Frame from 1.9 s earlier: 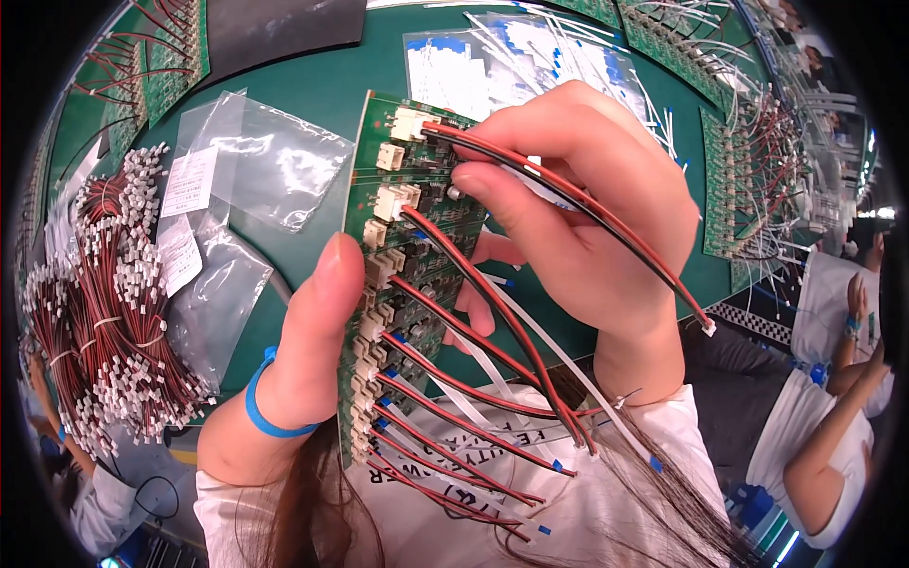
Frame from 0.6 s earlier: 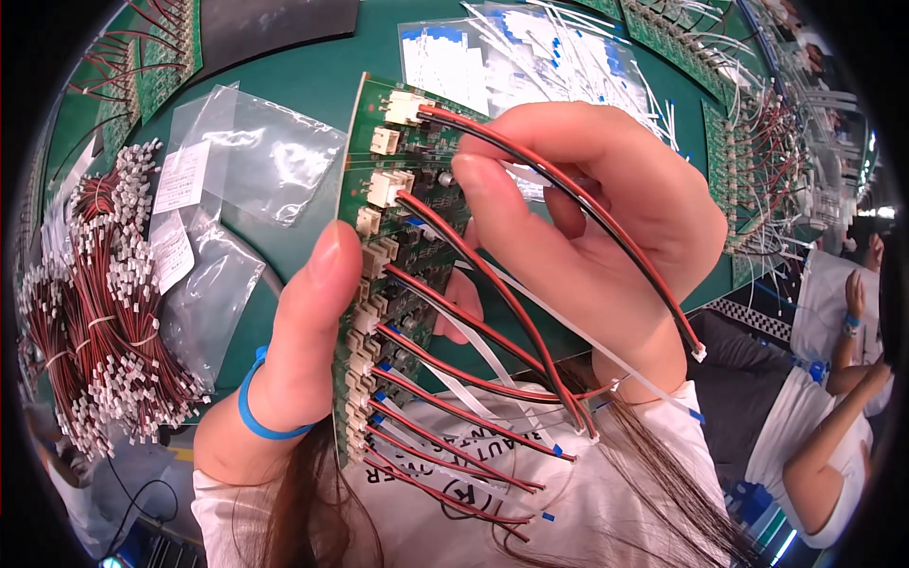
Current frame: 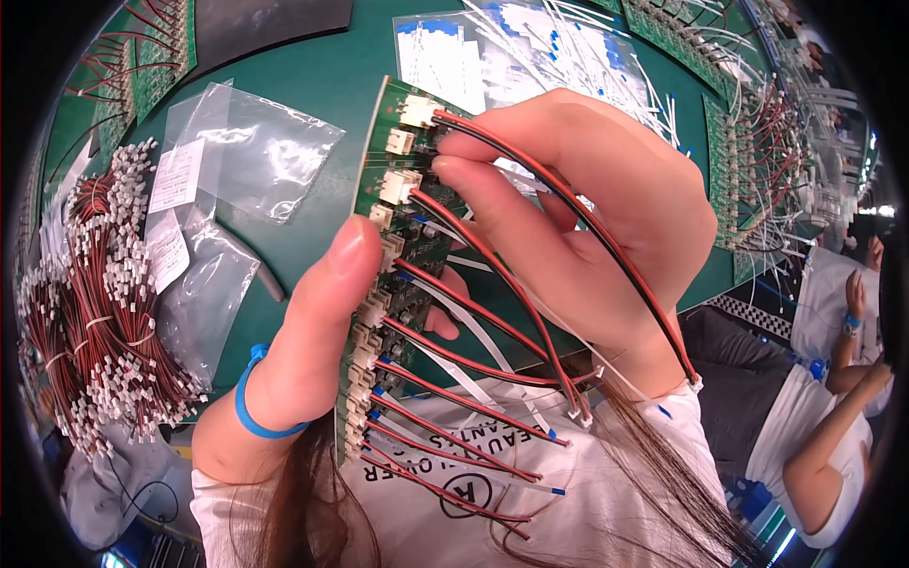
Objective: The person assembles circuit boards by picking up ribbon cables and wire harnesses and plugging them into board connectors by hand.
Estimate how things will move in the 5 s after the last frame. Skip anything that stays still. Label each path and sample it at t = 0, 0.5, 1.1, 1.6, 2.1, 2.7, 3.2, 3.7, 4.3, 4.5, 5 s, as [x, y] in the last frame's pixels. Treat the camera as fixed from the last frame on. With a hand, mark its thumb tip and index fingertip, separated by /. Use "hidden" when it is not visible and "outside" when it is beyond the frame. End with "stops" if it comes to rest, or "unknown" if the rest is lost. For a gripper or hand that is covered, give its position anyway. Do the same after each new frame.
green circuit board with red wires and ribbon cables: [395, 267] [396, 272] [300, 251] [303, 196] [305, 215] [327, 219] [327, 254] [321, 217] [848, 363] [813, 377] [736, 215]
left hand: [336, 190]/[459, 227] [363, 202]/[459, 229] [303, 175]/[383, 158] [306, 160]/[353, 137] [305, 156]/[361, 136] [310, 138]/[383, 122] [226, 139]/[350, 89] [149, 167]/[297, 50] [693, 232]/[707, 193] [681, 224]/[702, 188] [643, 217]/[637, 172]
right hand: [464, 166]/[464, 142] [447, 172]/[457, 161] [365, 169]/[375, 152] [368, 171]/[381, 144] [342, 161]/[355, 146] [351, 175]/[372, 158] [405, 121]/[444, 28] [380, 155]/[371, 159] [776, 269]/[770, 240] [748, 297]/[742, 266] [693, 186]/[690, 180]

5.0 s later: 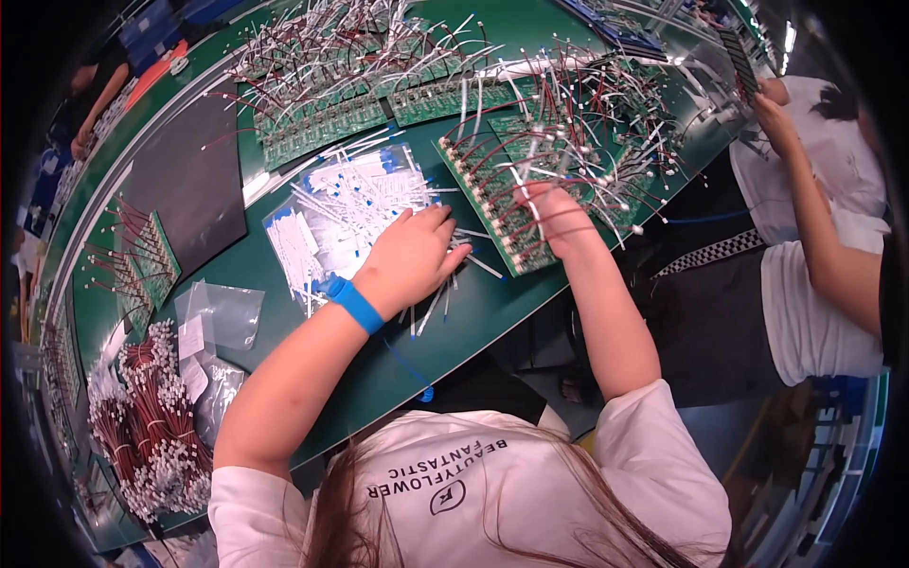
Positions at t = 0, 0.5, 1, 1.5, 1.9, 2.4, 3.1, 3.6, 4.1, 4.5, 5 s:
green circuit board with red wires and ribbon cables: [497, 199] [501, 181] [501, 169] [514, 175] stops
green circuit board with red wires: [156, 256] [156, 256] [156, 256] [156, 256] [150, 262] [185, 251] [302, 379] [158, 269] [194, 309] [205, 309] [213, 310]
left hand: [463, 250]/[449, 223] [478, 246]/[464, 201] [509, 243]/[499, 193] [388, 284]/[356, 222] [303, 353]/[309, 343] [196, 340]/[216, 316] [175, 386]/[276, 305] [118, 251]/[175, 199] [166, 291]/[209, 250] [168, 318]/[211, 270] [195, 315]/[258, 283]
right hand: [514, 196]/[512, 193] [515, 171]/[516, 173] [531, 150]/[536, 141] [574, 223]/[560, 220] [169, 277]/[182, 224] [207, 186]/[208, 201] [287, 212]/[286, 242] [365, 177]/[375, 174] outside outside unknown

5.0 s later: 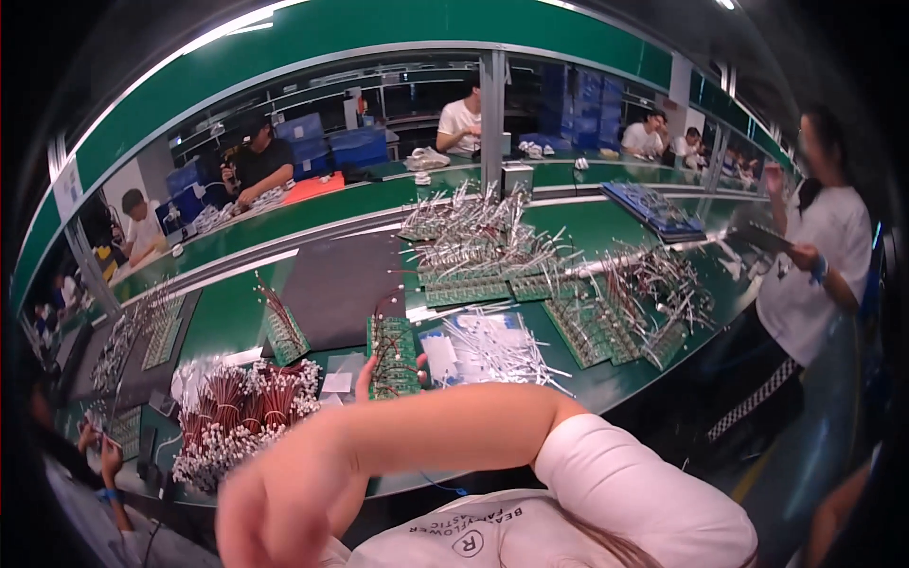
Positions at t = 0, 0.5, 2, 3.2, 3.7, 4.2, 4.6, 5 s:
green circuit board with red wires: [392, 355] [397, 350] [388, 368] [398, 371] [394, 374] [387, 374] [403, 367] [388, 372]
left hand: [371, 356]/[419, 357] [347, 366]/[387, 360] [379, 363]/[408, 353] [379, 369]/[418, 364] [370, 371]/[405, 363] [365, 371]/[396, 361] [379, 368]/[415, 360] [369, 368]/[400, 357]

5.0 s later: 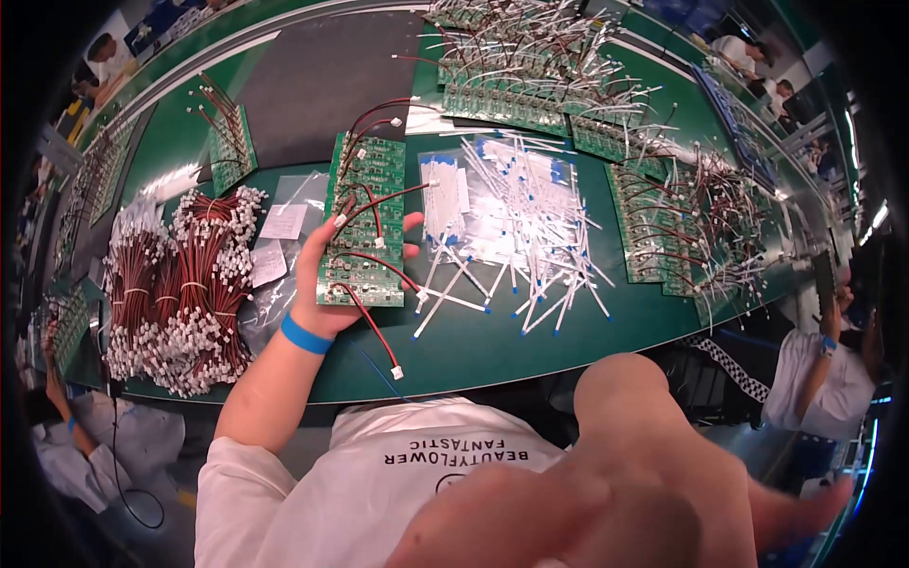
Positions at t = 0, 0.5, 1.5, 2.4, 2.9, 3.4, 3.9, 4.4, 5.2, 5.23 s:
green circuit board with red wires: [365, 220] [349, 207] [353, 214] [338, 212] [342, 215] [352, 222] [368, 250] [370, 258] stops
white ribbon cable with blue tips: hidden hidden hidden [479, 211] [474, 198] [427, 263] [414, 289] [414, 303] hidden hidden
left hand: [333, 215]/[391, 197] [291, 189]/[382, 176] [312, 188]/[371, 173] [295, 189]/[349, 164] [296, 190]/[355, 168] [304, 189]/[373, 169] [327, 203]/[403, 194] [313, 219]/[377, 200] [318, 206]/[373, 190] [319, 204]/[374, 189]
right hand: [789, 448]/[563, 455] [530, 166]/[529, 170] [556, 249]/[586, 222] [524, 223]/[525, 216] [479, 205]/[485, 192] [424, 270]/[419, 258] [404, 293]/[395, 279] [406, 304]/[393, 291] [389, 319]/[375, 299] [388, 318]/[374, 298]

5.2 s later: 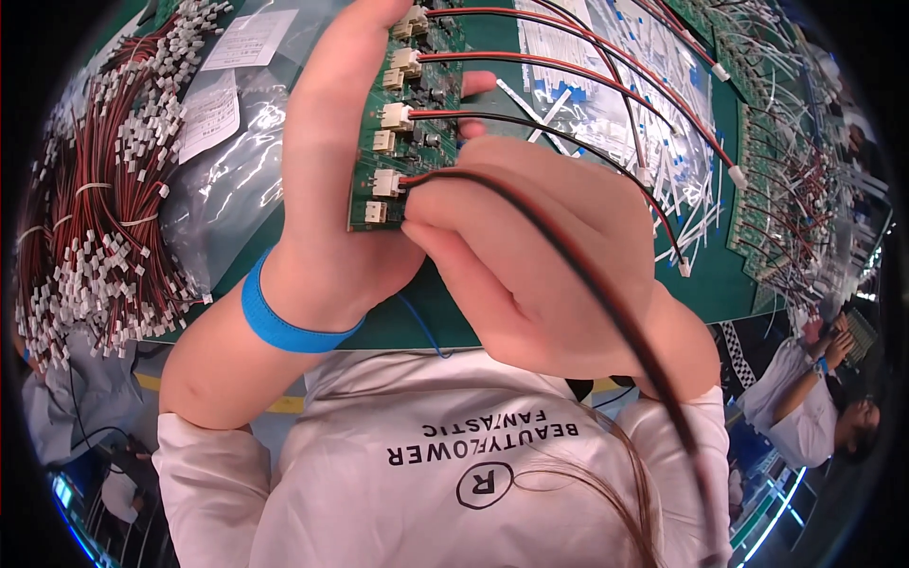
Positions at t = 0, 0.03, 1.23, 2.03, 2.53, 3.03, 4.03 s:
green circuit board with red wires: [412, 111] [413, 111] [280, 23] [363, 13] [419, 29] [423, 45] [445, 61]
white ribbon cable with blue tips: hidden hidden outside outside [275, 7] outside [473, 32]
small bunch of white ribbon cables: hidden hidden [640, 69] [588, 58] [571, 81] [579, 97] [590, 116]
left hand: outside outside [193, 21]/outside outside outside outside outside/[536, 21]
right hand: [442, 246]/[426, 207] [441, 243]/[424, 207] [642, 76]/[652, 69] [654, 99]/[642, 98] [581, 87]/[581, 98] [632, 72]/[582, 76] [578, 126]/[571, 132]

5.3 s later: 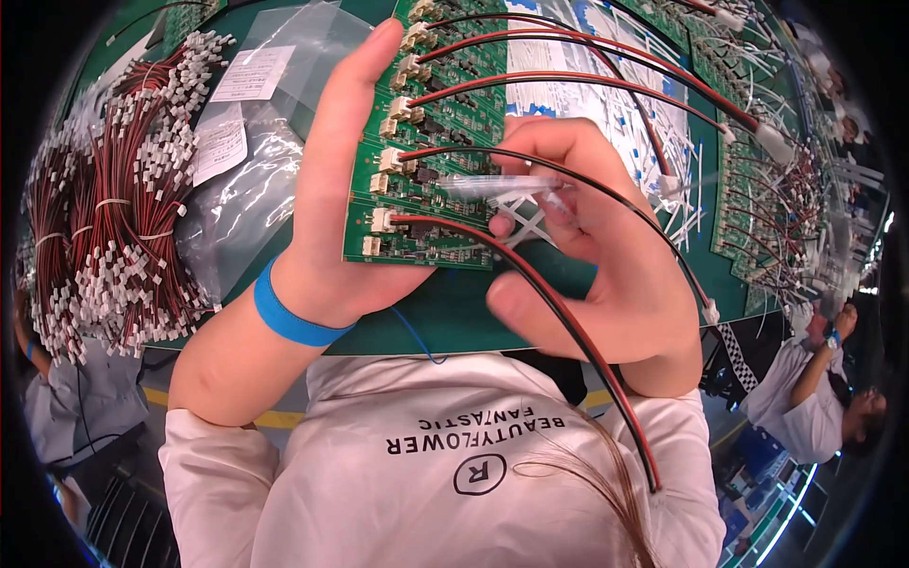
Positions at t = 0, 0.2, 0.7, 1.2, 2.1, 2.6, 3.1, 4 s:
green circuit board with red wires: [433, 135] [439, 137] [442, 144] [447, 157] [451, 159] [452, 160] [451, 166] [433, 168]
white ribbon cable with blue tips: [490, 192] [560, 187] [570, 258] [514, 319] [567, 314] [570, 314] [571, 316] hidden
small bunch of white ribbon cables: [554, 196] [567, 202] [526, 216] [571, 291] [564, 291] [558, 289] [558, 293] [501, 313]
left hand: [367, 39]/[505, 52] [361, 57]/[499, 57] [366, 90]/[472, 44] [376, 57]/[511, 83] [430, 123]/[480, 35] [377, 83]/[522, 76] [428, 154]/[461, 53] [479, 140]/[464, 49]
right hand: [495, 279]/[487, 166] [504, 213]/[496, 165] [474, 228]/[471, 193] [475, 252]/[468, 225] [490, 273]/[469, 219] [491, 266]/[473, 226] [491, 270]/[470, 229] [486, 265]/[447, 228]

